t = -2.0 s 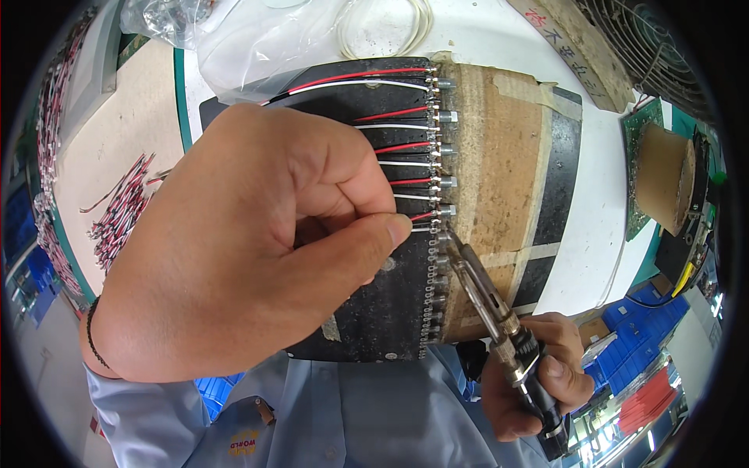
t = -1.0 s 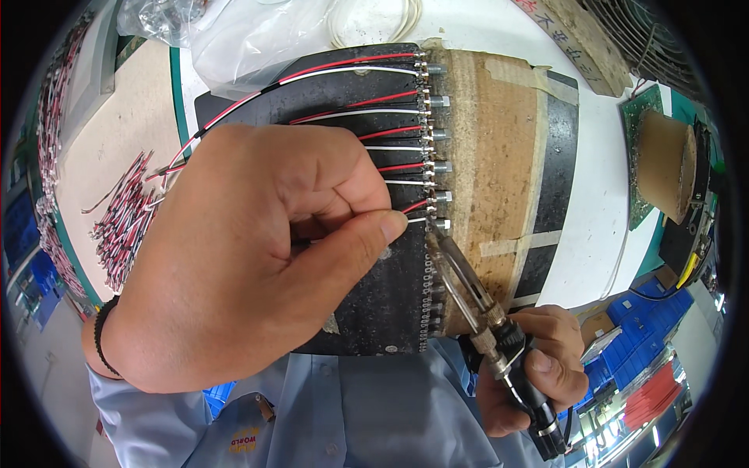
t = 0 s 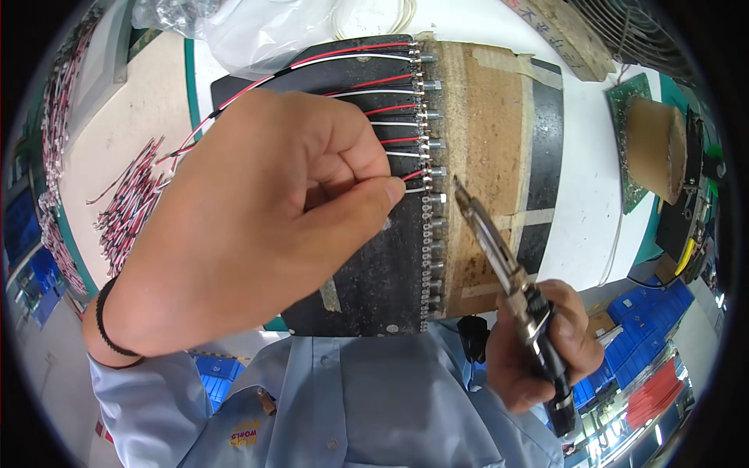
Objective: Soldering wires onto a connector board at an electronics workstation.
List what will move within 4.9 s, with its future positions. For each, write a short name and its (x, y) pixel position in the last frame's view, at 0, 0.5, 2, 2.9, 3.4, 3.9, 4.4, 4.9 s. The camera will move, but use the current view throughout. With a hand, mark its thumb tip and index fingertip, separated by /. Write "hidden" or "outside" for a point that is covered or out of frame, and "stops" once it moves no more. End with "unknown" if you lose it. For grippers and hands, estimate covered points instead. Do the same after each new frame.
black soldering iron with solder feed tube: (524, 298) (580, 271) (420, 401) (495, 346) (491, 353) (591, 294) (544, 253) (544, 299)
red and white wire pair: (407, 184) (277, 184) stops
red and white wire pair: hidden hidden (272, 399) (365, 373) (367, 375) (411, 217) (403, 239) (416, 206)
left hand: (375, 194)/(356, 205) (152, 182)/(147, 146) (273, 390)/(265, 380) (354, 376)/(354, 358) (354, 380)/(352, 362) (390, 242)/(376, 238) (389, 245)/(375, 245) (401, 206)/(384, 221)
right hand: (518, 408)/(566, 320) (566, 345)/(613, 251) (344, 408)/(391, 397) (405, 377)/(480, 336) (397, 374)/(487, 360) (491, 356)/(586, 273) (457, 289)/(536, 249) (514, 418)/(578, 318)

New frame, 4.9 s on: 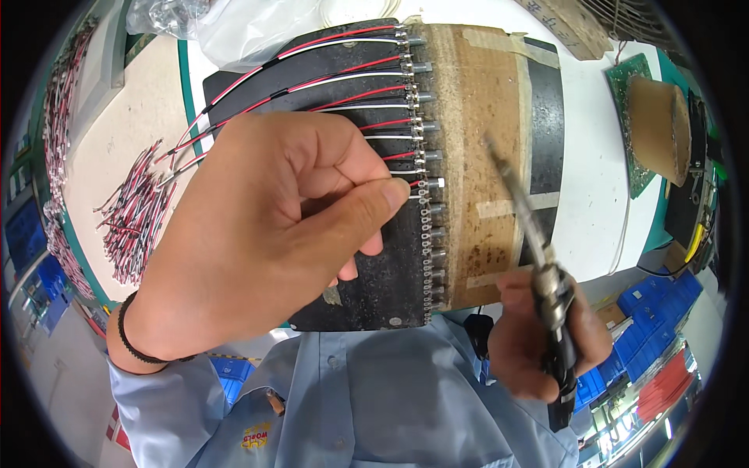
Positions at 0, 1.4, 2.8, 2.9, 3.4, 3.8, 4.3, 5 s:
black soldering iron with solder feed tube: (552, 287) (522, 304) (522, 303) (520, 303) (512, 308) (509, 308) (517, 305) (516, 303)
left hand: (397, 191)/(380, 208) (389, 201)/(369, 217) (390, 199)/(374, 219) (389, 199)/(373, 219) (391, 202)/(375, 216) (389, 207)/(373, 214) (379, 213)/(367, 218) (390, 203)/(375, 216)
right hand: (523, 414)/(588, 306) (525, 410)/(565, 320) (519, 406)/(557, 322) (519, 406)/(556, 323) (508, 405)/(545, 329) (500, 408)/(542, 331) (509, 406)/(552, 324) (510, 403)/(550, 318)

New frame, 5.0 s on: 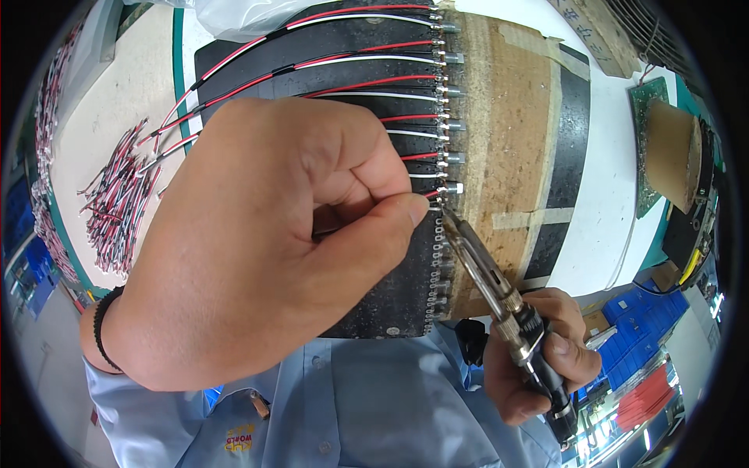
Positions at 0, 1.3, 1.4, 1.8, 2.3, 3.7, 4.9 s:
black soldering iron with solder feed tube: (523, 321) (581, 286) (589, 284) (596, 283) (555, 388) (491, 388) (574, 298)
red and white wire pair: (428, 201) (280, 220) stops
red and white wire pair: hidden hidden hidden (76, 182) (250, 334) (360, 409) (418, 230)
left hand: (402, 206)/(384, 220) (220, 268)/(199, 212) (104, 215)/(81, 181) (69, 196)/(70, 178) (225, 347)/(222, 348) (344, 411)/(346, 392) (408, 234)/(387, 242)
right hand: (509, 420)/(556, 339) (579, 357)/(608, 265) (591, 352)/(618, 262) (594, 352)/(622, 269) (476, 416)/(580, 337) (396, 391)/(443, 440) (518, 417)/(599, 320)

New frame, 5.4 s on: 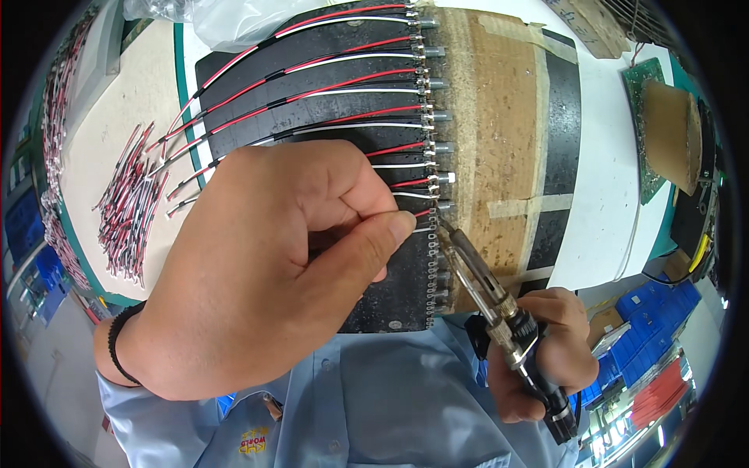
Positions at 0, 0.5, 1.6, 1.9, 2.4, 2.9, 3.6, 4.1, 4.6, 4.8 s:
black soldering iron with solder feed tube: (516, 324) (515, 320) (520, 328) (515, 325) (518, 326) (519, 335) (516, 333) (512, 333) (565, 302) (570, 289)
red and white wire pair: (417, 222) (418, 223) (420, 219) (415, 217) (416, 217) (419, 218) (418, 220) (415, 226) (395, 200) (394, 180)
left hand: (397, 226)/(379, 240) (393, 231)/(376, 240) (384, 230)/(368, 240) (385, 231)/(368, 240) (383, 227)/(367, 237) (386, 231)/(370, 235) (389, 226)/(372, 232) (376, 231)/(358, 235) (393, 220)/(373, 228) (396, 218)/(371, 227)
right hand: (498, 432)/(547, 348) (504, 424)/(548, 340) (514, 422)/(554, 348) (504, 424)/(545, 346) (504, 424)/(548, 346) (514, 421)/(551, 356) (511, 418)/(550, 353) (513, 423)/(547, 353) (563, 405)/(606, 317) (558, 392)/(607, 296)

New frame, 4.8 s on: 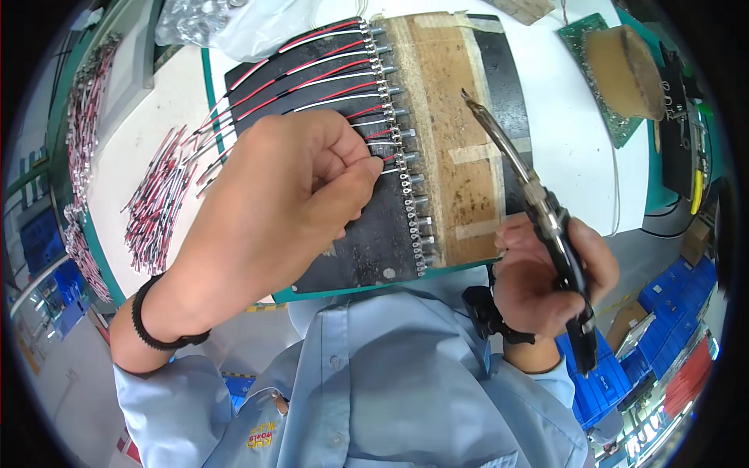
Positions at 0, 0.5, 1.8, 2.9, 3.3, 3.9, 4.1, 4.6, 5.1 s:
black soldering iron with solder feed tube: (543, 213) (567, 201) (536, 318) (511, 236) (563, 234) (496, 277) (493, 275) (502, 275) (502, 272)
red and white wire pair: (384, 166) (316, 169) stops
red and white wire pair: hidden hidden (190, 261) (371, 247) (391, 190) stops
left hand: (374, 171)/(357, 183) (154, 170)/(146, 157) (170, 277)/(168, 260) (359, 254)/(358, 251) (380, 193)/(372, 203) (377, 196)/(368, 209) (376, 196)/(367, 210) stops
right hand: (561, 321)/(586, 217) (592, 275)/(594, 189) (474, 364)/(549, 244) (433, 290)/(483, 255) (524, 352)/(590, 243) (488, 389)/(527, 291) (486, 385)/(520, 291) (496, 388)/(528, 287) (502, 385)/(537, 283)

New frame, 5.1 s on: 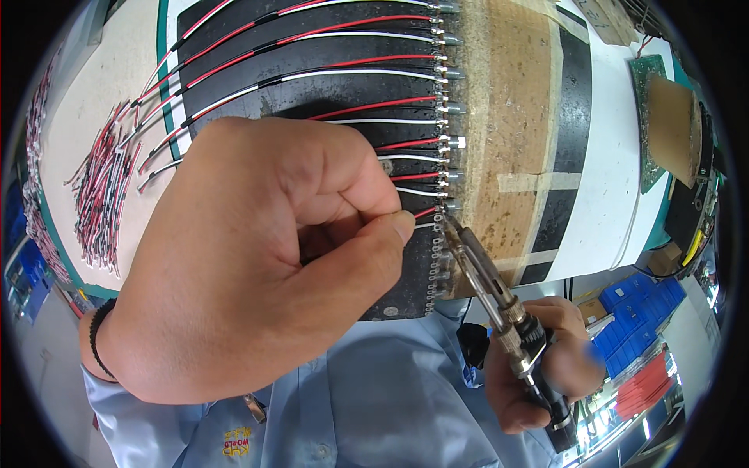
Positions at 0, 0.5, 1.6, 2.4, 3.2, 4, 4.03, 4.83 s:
black soldering iron with solder feed tube: (523, 328) (524, 338) (521, 339) (511, 335) (525, 333) (603, 273) (605, 265) (458, 358)
red and white wire pair: (417, 221) (414, 221) (413, 219) (412, 219) (410, 221) (291, 189) stops
left hand: (389, 226)/(373, 245) (395, 228)/(379, 245) (388, 227)/(376, 243) (392, 232)/(380, 242) (381, 241)/(368, 247) (91, 168)/(87, 148) (97, 169)/(95, 152) (242, 378)/(242, 371)
right hand: (505, 440)/(559, 351) (510, 439)/(556, 363) (503, 436)/(552, 362) (491, 437)/(537, 363) (515, 436)/(569, 348) (591, 329)/(627, 245) (596, 325)/(629, 242) (363, 383)/(414, 383)

